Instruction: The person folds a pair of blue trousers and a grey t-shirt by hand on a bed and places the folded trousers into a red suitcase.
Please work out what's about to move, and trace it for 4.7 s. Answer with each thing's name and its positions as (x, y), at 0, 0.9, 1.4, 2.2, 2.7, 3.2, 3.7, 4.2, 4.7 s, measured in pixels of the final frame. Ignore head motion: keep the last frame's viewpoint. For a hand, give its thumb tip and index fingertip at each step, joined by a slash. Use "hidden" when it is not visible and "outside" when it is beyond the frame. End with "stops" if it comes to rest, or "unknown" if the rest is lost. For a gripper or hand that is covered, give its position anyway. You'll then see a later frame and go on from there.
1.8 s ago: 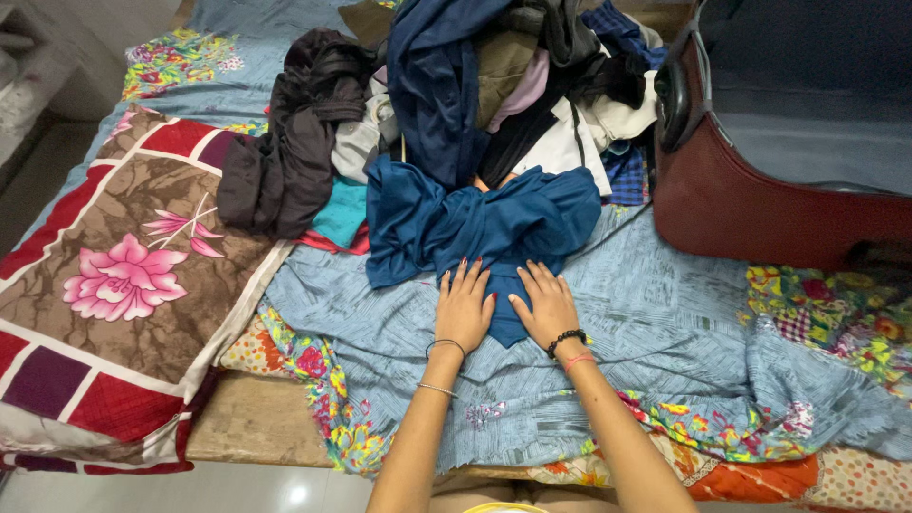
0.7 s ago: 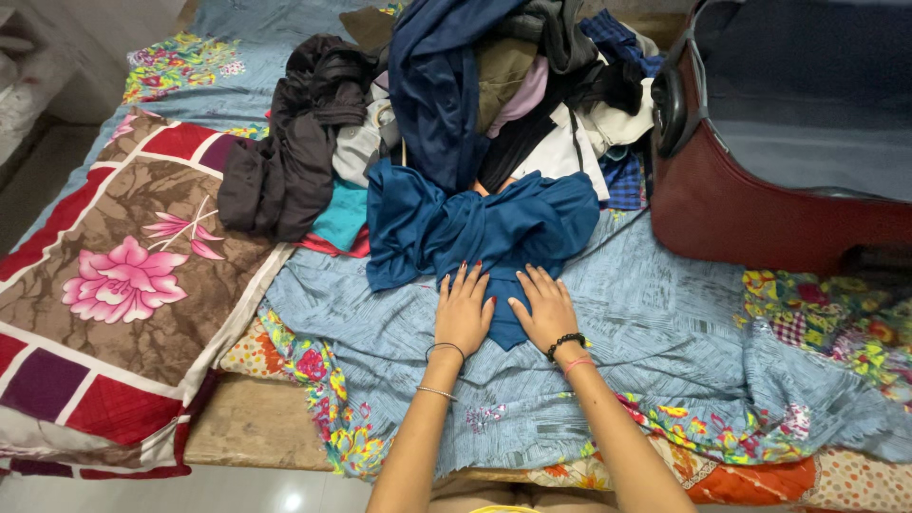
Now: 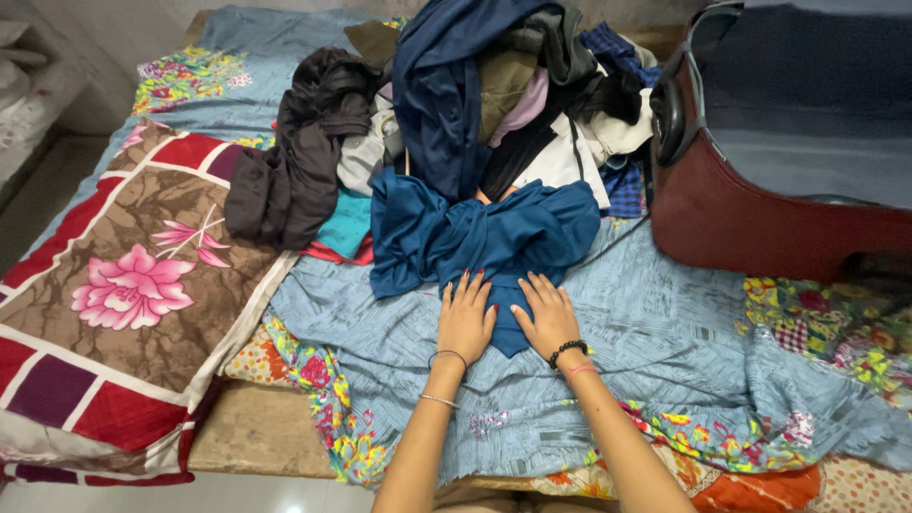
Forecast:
teal-blue drawstring trousers: (484, 239) (479, 240) (475, 251) (488, 274) (484, 285) (480, 286) (457, 270) (419, 273) (418, 284)
left hand: (495, 308)/(488, 284) (494, 302)/(479, 274) (495, 306)/(463, 266) (469, 301)/(465, 295) (461, 332)/(457, 322) (470, 350)/(460, 341) (457, 343)/(443, 318) (379, 316)/(376, 304) (399, 317)/(374, 302)
right hand: (514, 309)/(523, 281) (516, 252)/(550, 204) (523, 289)/(532, 282) (570, 318)/(589, 303) (527, 328)/(569, 288) (542, 325)/(571, 299) (477, 318)/(502, 295) (419, 357)/(390, 328) (459, 254)/(415, 221)

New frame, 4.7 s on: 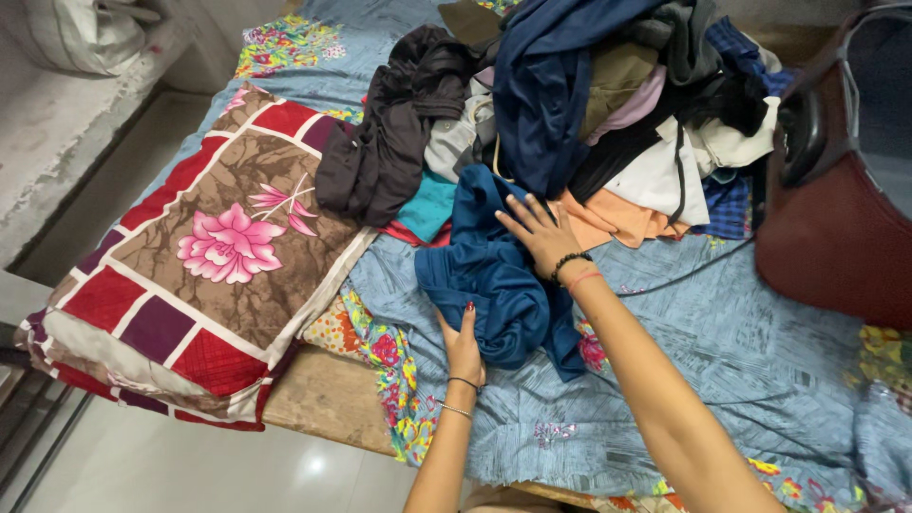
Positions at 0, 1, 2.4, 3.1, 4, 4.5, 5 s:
teal-blue drawstring trousers: (492, 278) (602, 342) (658, 335) (659, 336) (657, 334) (597, 303) (599, 292)
left hand: (470, 309)/(444, 290) (541, 360)/(537, 322) (497, 334)/(486, 301) (460, 303)/(452, 298) (473, 289)/(502, 246) (428, 254)/(432, 218) (512, 395)/(528, 340)
right hand: (538, 253)/(499, 213) (661, 393)/(673, 349) (592, 367)/(574, 347) (569, 362)/(570, 358) (693, 264)/(699, 261) (587, 281)/(586, 240) (592, 356)/(588, 316)

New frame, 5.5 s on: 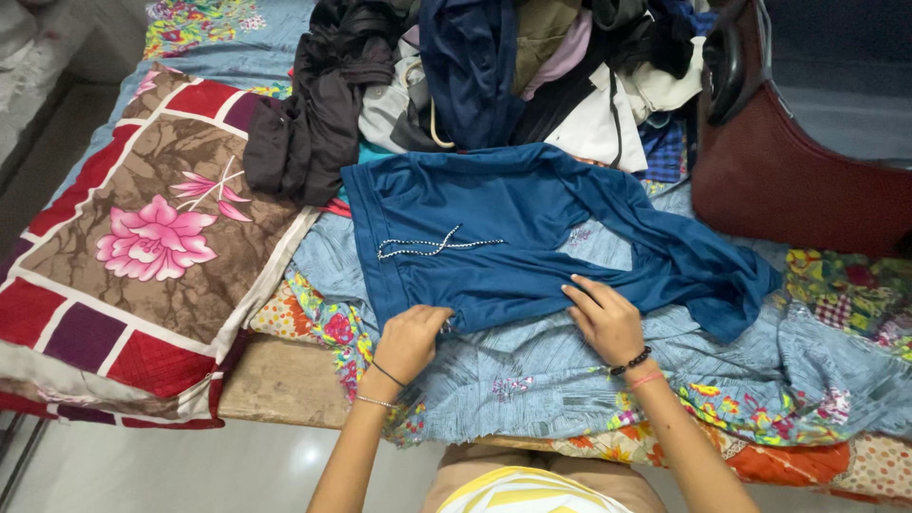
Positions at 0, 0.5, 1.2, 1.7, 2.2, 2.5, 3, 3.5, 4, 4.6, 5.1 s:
teal-blue drawstring trousers: (542, 249) (544, 251) (535, 270) (522, 229) (526, 228) (522, 229) (532, 230) (476, 278) (476, 275) (516, 270) (512, 263)
left hand: (430, 330)/(448, 311) (416, 315)/(430, 293) (399, 322)/(409, 307) (375, 200)/(371, 190) (383, 236)/(349, 243) (386, 245)/(354, 231) (383, 243)/(370, 215) (281, 256)/(303, 230) (447, 241)/(456, 228) (489, 204)/(492, 202) (513, 192)/(501, 175)
right hand: (571, 313)/(565, 288) (577, 303)/(584, 292) (613, 303)/(613, 291) (567, 168)/(571, 163) (557, 171)/(566, 158) (566, 207)/(594, 171) (600, 227)/(612, 199) (593, 304)/(601, 285) (683, 299)/(702, 268) (798, 296)/(799, 263) (836, 272)/(837, 260)

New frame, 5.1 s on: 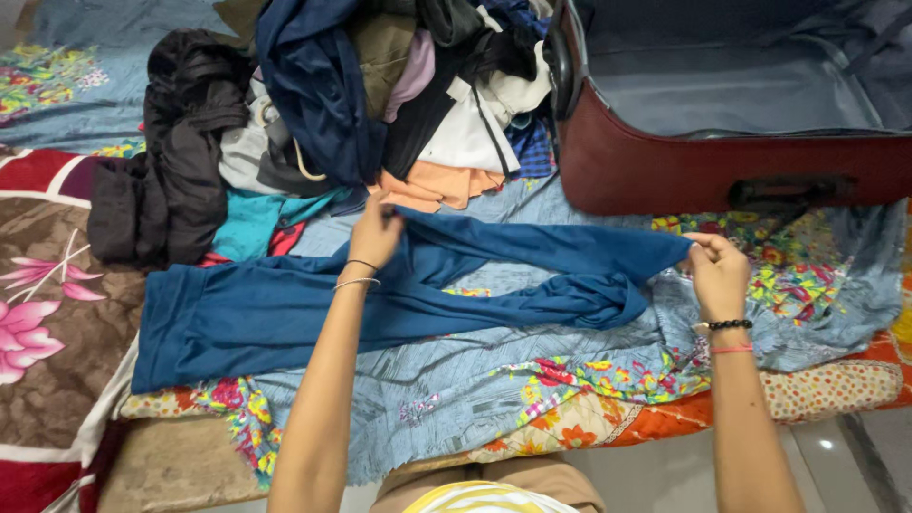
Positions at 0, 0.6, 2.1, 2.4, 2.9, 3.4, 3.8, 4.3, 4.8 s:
teal-blue drawstring trousers: (406, 285) (414, 293) (391, 279) (389, 275) (395, 270) (370, 283) (352, 256) (349, 256) (354, 270)
left hand: (397, 214)/(384, 198) (409, 288)/(401, 276) (213, 285)/(187, 262) (193, 291)/(168, 287) (193, 291)/(155, 317) (115, 290)/(64, 301) (281, 306)/(266, 313) (306, 317)/(297, 301) (308, 356)/(311, 345)
right hand: (691, 244)/(691, 231) (639, 299)/(647, 292) (386, 257)/(380, 235) (388, 242)/(382, 237) (400, 222)/(406, 202) (384, 247)/(390, 237) (365, 226)/(361, 194) (380, 312)/(380, 275) (396, 304)/(399, 272)

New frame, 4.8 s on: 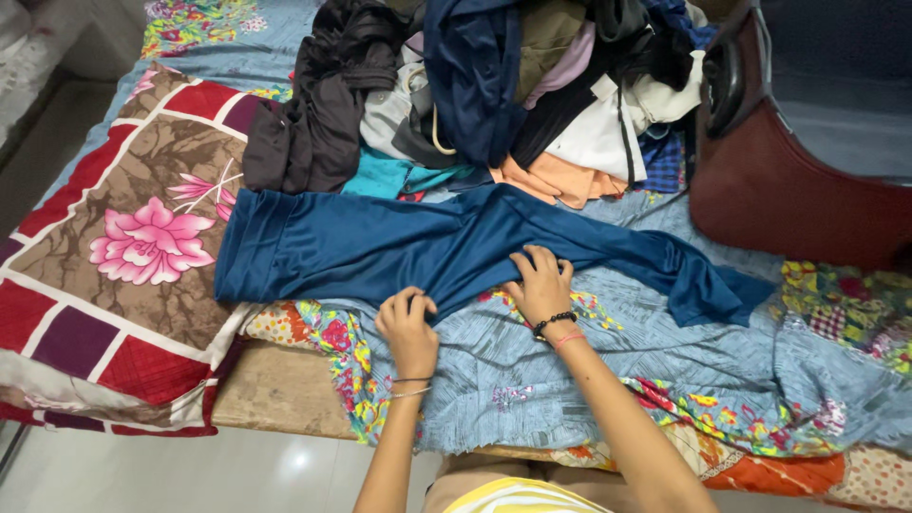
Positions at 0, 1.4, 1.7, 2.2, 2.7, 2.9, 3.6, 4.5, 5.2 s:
teal-blue drawstring trousers: (477, 245) (474, 261) (476, 256) (481, 251) (470, 258) (481, 256) (486, 253) (490, 260) (487, 266)
left hand: (423, 317)/(429, 307) (573, 300)/(578, 293) (556, 300)/(560, 281) (512, 285)/(523, 266) (516, 300)/(530, 277) (515, 299)/(529, 276) (506, 309)/(524, 278) (523, 286)/(527, 273) (478, 217)/(478, 213)
right hand: (506, 286)/(515, 256) (708, 318)/(699, 314) (718, 308)/(724, 297) (819, 245)/(832, 240) (762, 281)/(799, 273) (769, 300)/(788, 281) (711, 355)/(711, 336) (817, 290)/(800, 283) (800, 284)/(791, 287)

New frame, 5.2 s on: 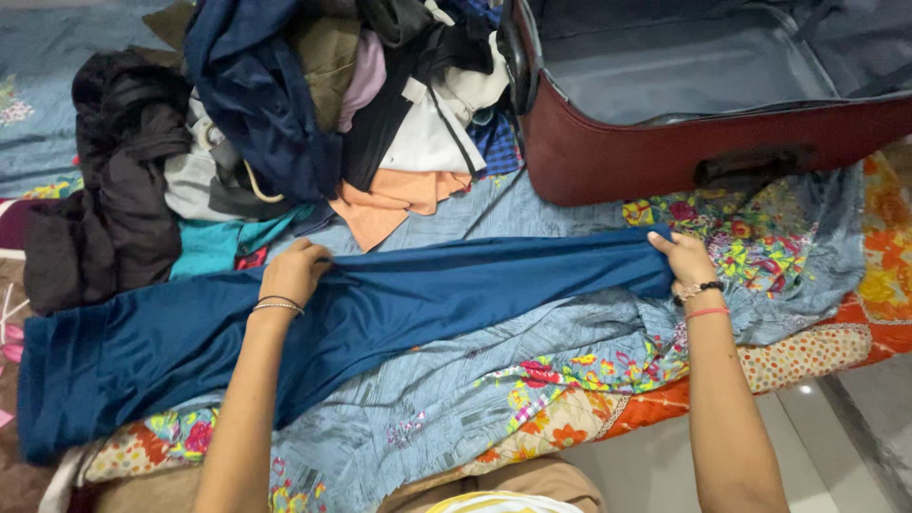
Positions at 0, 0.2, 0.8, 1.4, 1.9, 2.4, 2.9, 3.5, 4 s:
teal-blue drawstring trousers: (356, 313) (350, 310) (351, 302) (349, 295) (329, 299) (343, 299) (366, 319) (386, 329) (382, 326)
left hand: (328, 267)/(328, 263) (329, 269)/(331, 266) (328, 242)/(326, 241) (431, 326)/(428, 305) (392, 287)/(391, 281) (405, 329)/(399, 319) (435, 361)/(432, 350) (370, 280)/(379, 260) (356, 288)/(358, 278)
right hand: (651, 236)/(646, 240) (623, 234)/(638, 230) (633, 225)/(638, 217) (632, 249)/(649, 253) (663, 190)/(656, 197) (592, 263)/(625, 255) (678, 258)/(701, 238) (678, 253)/(680, 234) (662, 256)/(666, 251)

